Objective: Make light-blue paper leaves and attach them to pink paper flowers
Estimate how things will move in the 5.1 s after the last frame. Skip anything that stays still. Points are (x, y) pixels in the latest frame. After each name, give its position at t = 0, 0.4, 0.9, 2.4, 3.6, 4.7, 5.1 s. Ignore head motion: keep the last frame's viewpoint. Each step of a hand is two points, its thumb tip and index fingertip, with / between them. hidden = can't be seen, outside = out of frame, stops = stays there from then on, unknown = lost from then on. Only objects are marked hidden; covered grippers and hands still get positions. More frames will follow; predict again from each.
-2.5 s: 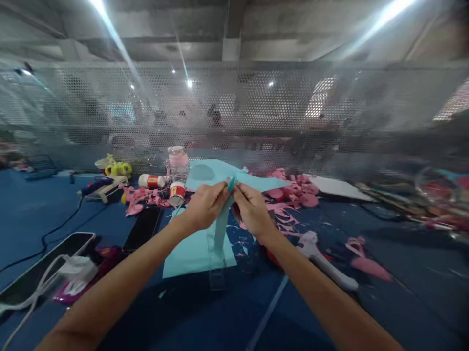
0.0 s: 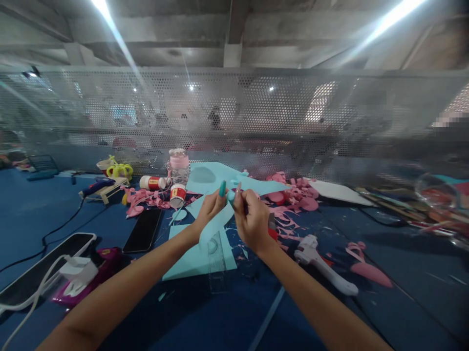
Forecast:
light-blue paper strip: (218, 221) (208, 214) (213, 200) (264, 215) (275, 209) (271, 199) (274, 203)
right hand: (236, 194)/(241, 209) (233, 202)/(230, 204) (230, 192)/(234, 202) (241, 184)/(238, 203) (228, 194)/(235, 208) (237, 182)/(241, 203) (235, 182)/(239, 203)

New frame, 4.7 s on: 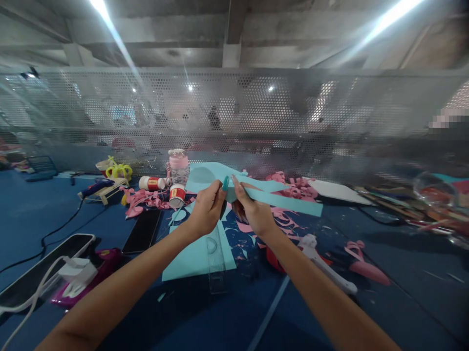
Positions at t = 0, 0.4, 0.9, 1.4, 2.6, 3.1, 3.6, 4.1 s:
light-blue paper strip: (270, 199) (272, 202) (278, 206) (283, 206) (235, 190) (248, 168) (261, 178) (264, 180)
left hand: (227, 188)/(221, 200) (233, 206)/(233, 191) (230, 203)/(229, 192) (228, 192)/(221, 204) (225, 203)/(220, 208) (231, 193)/(225, 206) (231, 193)/(227, 204) (237, 201)/(225, 201)
right hand: (236, 182)/(239, 203) (233, 182)/(237, 203) (233, 184)/(237, 205) (238, 184)/(245, 206) (227, 201)/(246, 219) (231, 186)/(237, 201) (235, 182)/(246, 210) (237, 182)/(246, 212)

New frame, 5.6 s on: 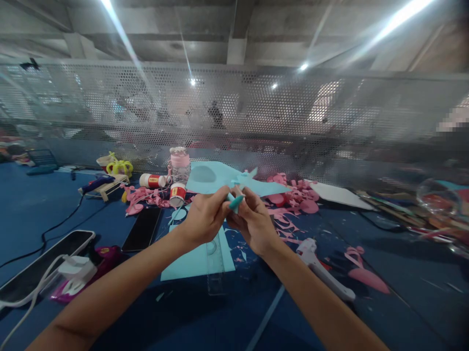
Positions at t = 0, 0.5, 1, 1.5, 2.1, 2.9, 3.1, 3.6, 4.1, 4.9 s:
light-blue paper strip: (236, 193) (236, 192) (243, 189) (248, 192) (246, 196) (243, 197) (235, 199) (235, 199) (235, 202) (227, 202)
left hand: (234, 201)/(229, 208) (240, 201)/(217, 203) (242, 213)/(225, 203) (238, 211)/(228, 202) (231, 205)/(225, 201) (235, 212)/(226, 204) (235, 203)/(224, 207) (237, 203)/(220, 205) (234, 205)/(222, 206) (227, 204)/(216, 203)
right hand: (238, 197)/(236, 202) (233, 208)/(234, 206) (238, 194)/(240, 206) (240, 189)/(236, 206) (239, 195)/(239, 208) (227, 200)/(235, 216) (231, 193)/(245, 222) (237, 189)/(243, 207) (239, 187)/(238, 207) (226, 201)/(234, 217)

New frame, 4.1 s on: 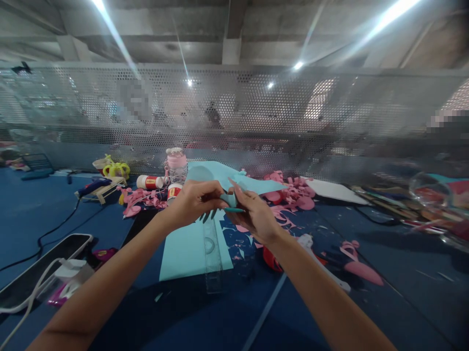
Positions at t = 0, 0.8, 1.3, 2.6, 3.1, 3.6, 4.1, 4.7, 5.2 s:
light-blue paper strip: (229, 200) (222, 200) (227, 196) (227, 193) (230, 193) stops
left hand: (229, 203)/(217, 205) (222, 202)/(211, 202) (230, 202)/(219, 200) (225, 188)/(221, 204) (231, 187)/(229, 199) (232, 189)/(227, 198) (224, 180)/(223, 197) (229, 189)/(227, 196) (227, 190)/(228, 193)
right hand: (233, 185)/(233, 205) (220, 199)/(229, 215) (229, 188)/(234, 206) (229, 189)/(234, 206) (238, 187)/(235, 203) (234, 189)/(238, 205) stops

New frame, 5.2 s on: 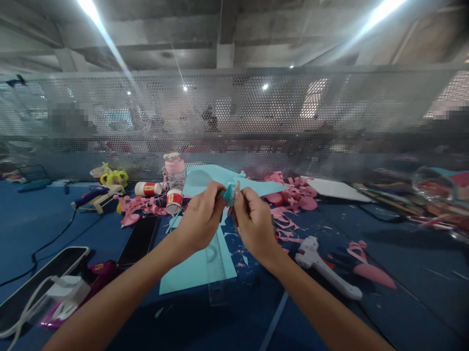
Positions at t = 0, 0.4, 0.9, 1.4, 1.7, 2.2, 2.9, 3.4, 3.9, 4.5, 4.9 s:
left hand: (226, 196)/(227, 199) (226, 194)/(226, 197) (221, 194)/(225, 181) (223, 195)/(224, 189) (227, 195)/(220, 195) (224, 193)/(234, 190) (227, 195)/(234, 186) (228, 196)/(233, 186) (228, 194)/(222, 208) stops

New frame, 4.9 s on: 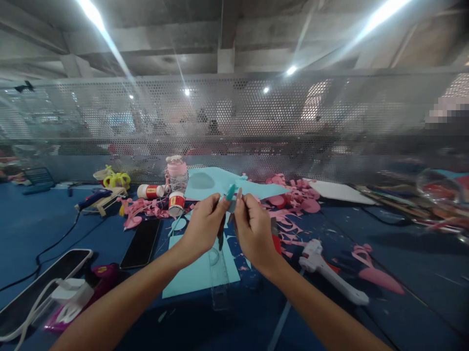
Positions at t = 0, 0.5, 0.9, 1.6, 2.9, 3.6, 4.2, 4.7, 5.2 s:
light-blue paper strip: (232, 202) (232, 202) (232, 202) (230, 200) (234, 205) (234, 216) (237, 216) (240, 210) (233, 204)
left hand: (231, 194)/(225, 214) (227, 193)/(224, 212) (230, 194)/(226, 212) (224, 194)/(222, 211) (234, 195)/(229, 211) (233, 210)/(226, 222) (239, 212)/(228, 224) (239, 207)/(232, 219) (235, 199)/(228, 213)
right hand: (237, 200)/(240, 216) (239, 197)/(243, 215) (238, 198)/(241, 215) (235, 196)/(239, 214) (233, 213)/(236, 208) (230, 219)/(232, 217) (232, 225)/(237, 218) (235, 220)/(242, 214) (238, 199)/(242, 211)

